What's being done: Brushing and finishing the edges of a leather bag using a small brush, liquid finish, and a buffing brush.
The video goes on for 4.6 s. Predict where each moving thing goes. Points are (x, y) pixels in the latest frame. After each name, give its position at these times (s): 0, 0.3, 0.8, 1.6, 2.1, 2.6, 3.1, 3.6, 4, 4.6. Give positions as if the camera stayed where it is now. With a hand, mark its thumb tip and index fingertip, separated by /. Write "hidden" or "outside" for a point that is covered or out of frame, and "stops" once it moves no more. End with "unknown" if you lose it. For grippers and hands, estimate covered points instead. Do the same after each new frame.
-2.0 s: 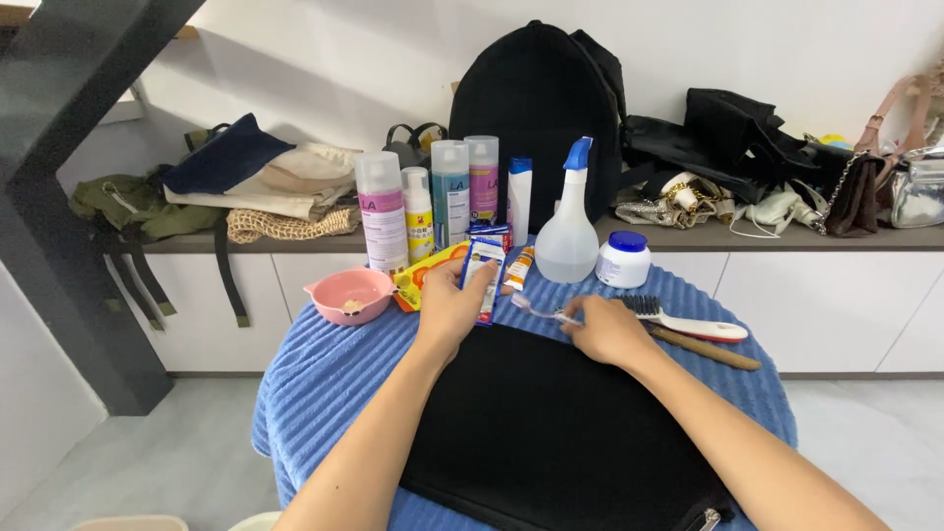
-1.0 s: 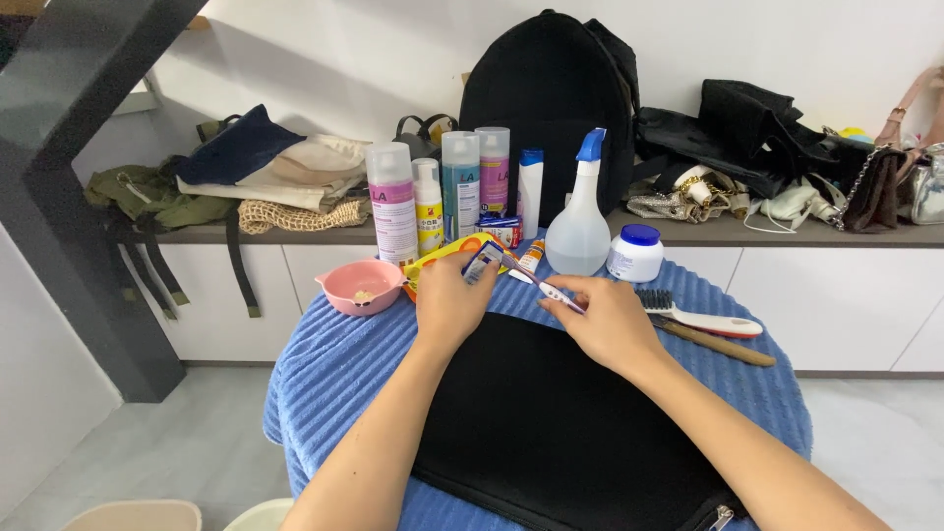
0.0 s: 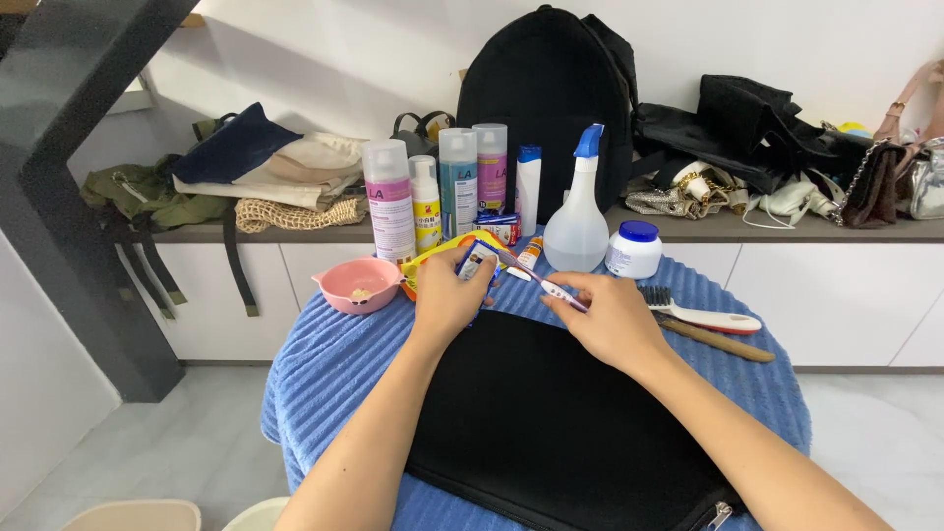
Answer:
purple and white toothbrush: (549, 288) (549, 289) (549, 294) (623, 235) (602, 247) (437, 334) outside outside outside outside
small blue and white packet: (475, 263) (475, 264) (480, 266) (532, 257) (546, 279) (532, 273) stops
left hand: (494, 257)/(471, 249) (493, 263)/(470, 251) (491, 268)/(472, 257) (527, 249)/(523, 231) (550, 254)/(530, 244) (278, 488)/(293, 455) outside outside outside outside
right hand: (555, 297)/(549, 280) (554, 298)/(548, 281) (557, 304)/(547, 288) (621, 249)/(624, 240) (608, 273)/(614, 256) (456, 368)/(454, 340) outside outside outside outside

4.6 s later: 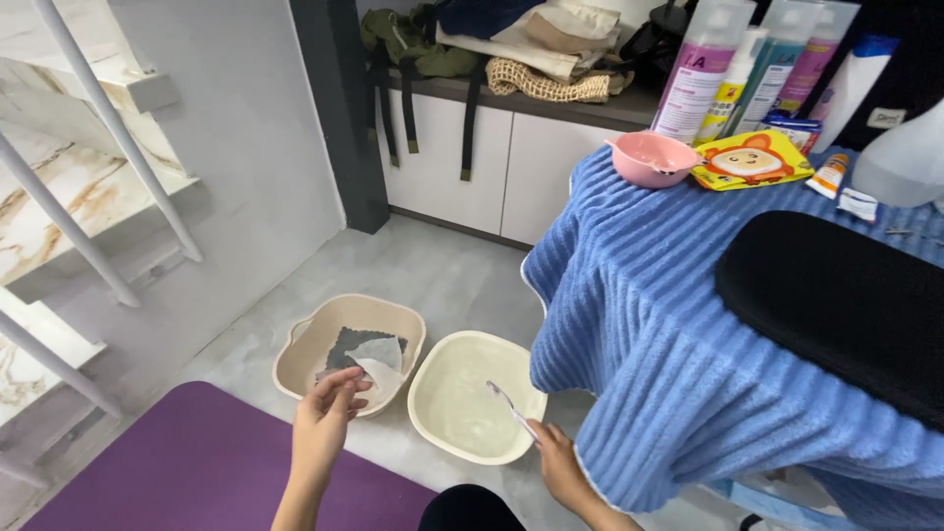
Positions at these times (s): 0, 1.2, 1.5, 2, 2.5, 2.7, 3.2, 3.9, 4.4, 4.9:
purple and white toothbrush: (518, 414) outside outside (871, 227) (824, 253) (831, 247) (876, 220) (862, 240) (852, 231) (854, 258)
left hand: (349, 383)/(363, 374) (659, 206)/(675, 187) (736, 208)/(713, 210) (804, 194)/(791, 210) (772, 243)/(767, 243) (777, 247)/(773, 246) (770, 240)/(768, 241) (758, 238)/(763, 239) stops
right hand: (540, 443)/(523, 420) outside outside (909, 205)/(921, 243) (855, 223)/(856, 244) (871, 216)/(867, 242) (928, 200)/(937, 227) (912, 214)/(906, 240) (915, 200)/(915, 229) (883, 231)/(936, 254)

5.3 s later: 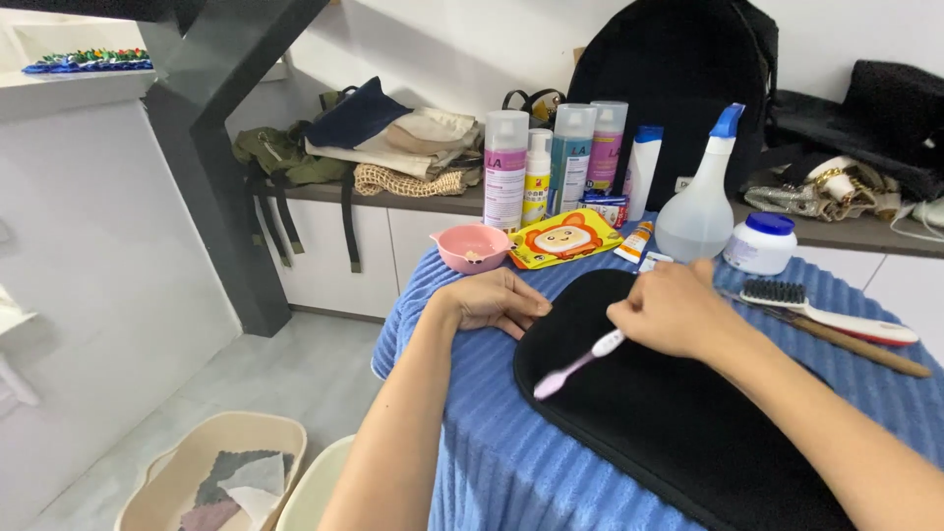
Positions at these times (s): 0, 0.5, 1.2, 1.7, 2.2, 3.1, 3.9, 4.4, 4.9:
purple and white toothbrush: (606, 344) (657, 297) (660, 296) (620, 317) (612, 298) (661, 278) (694, 265) (628, 326) (630, 318)
left hand: (545, 310)/(560, 313) (547, 319)/(558, 310) (544, 325)/(561, 313) (541, 331)/(568, 307) (540, 327)/(564, 305) stops
right hand: (620, 307)/(658, 336) (691, 276)/(711, 291) (685, 275)/(709, 290) (650, 282)/(658, 302) (638, 272)/(646, 285) (700, 258)/(716, 274) (740, 243)/(750, 267) (648, 286)/(655, 303) (648, 289)/(661, 304)

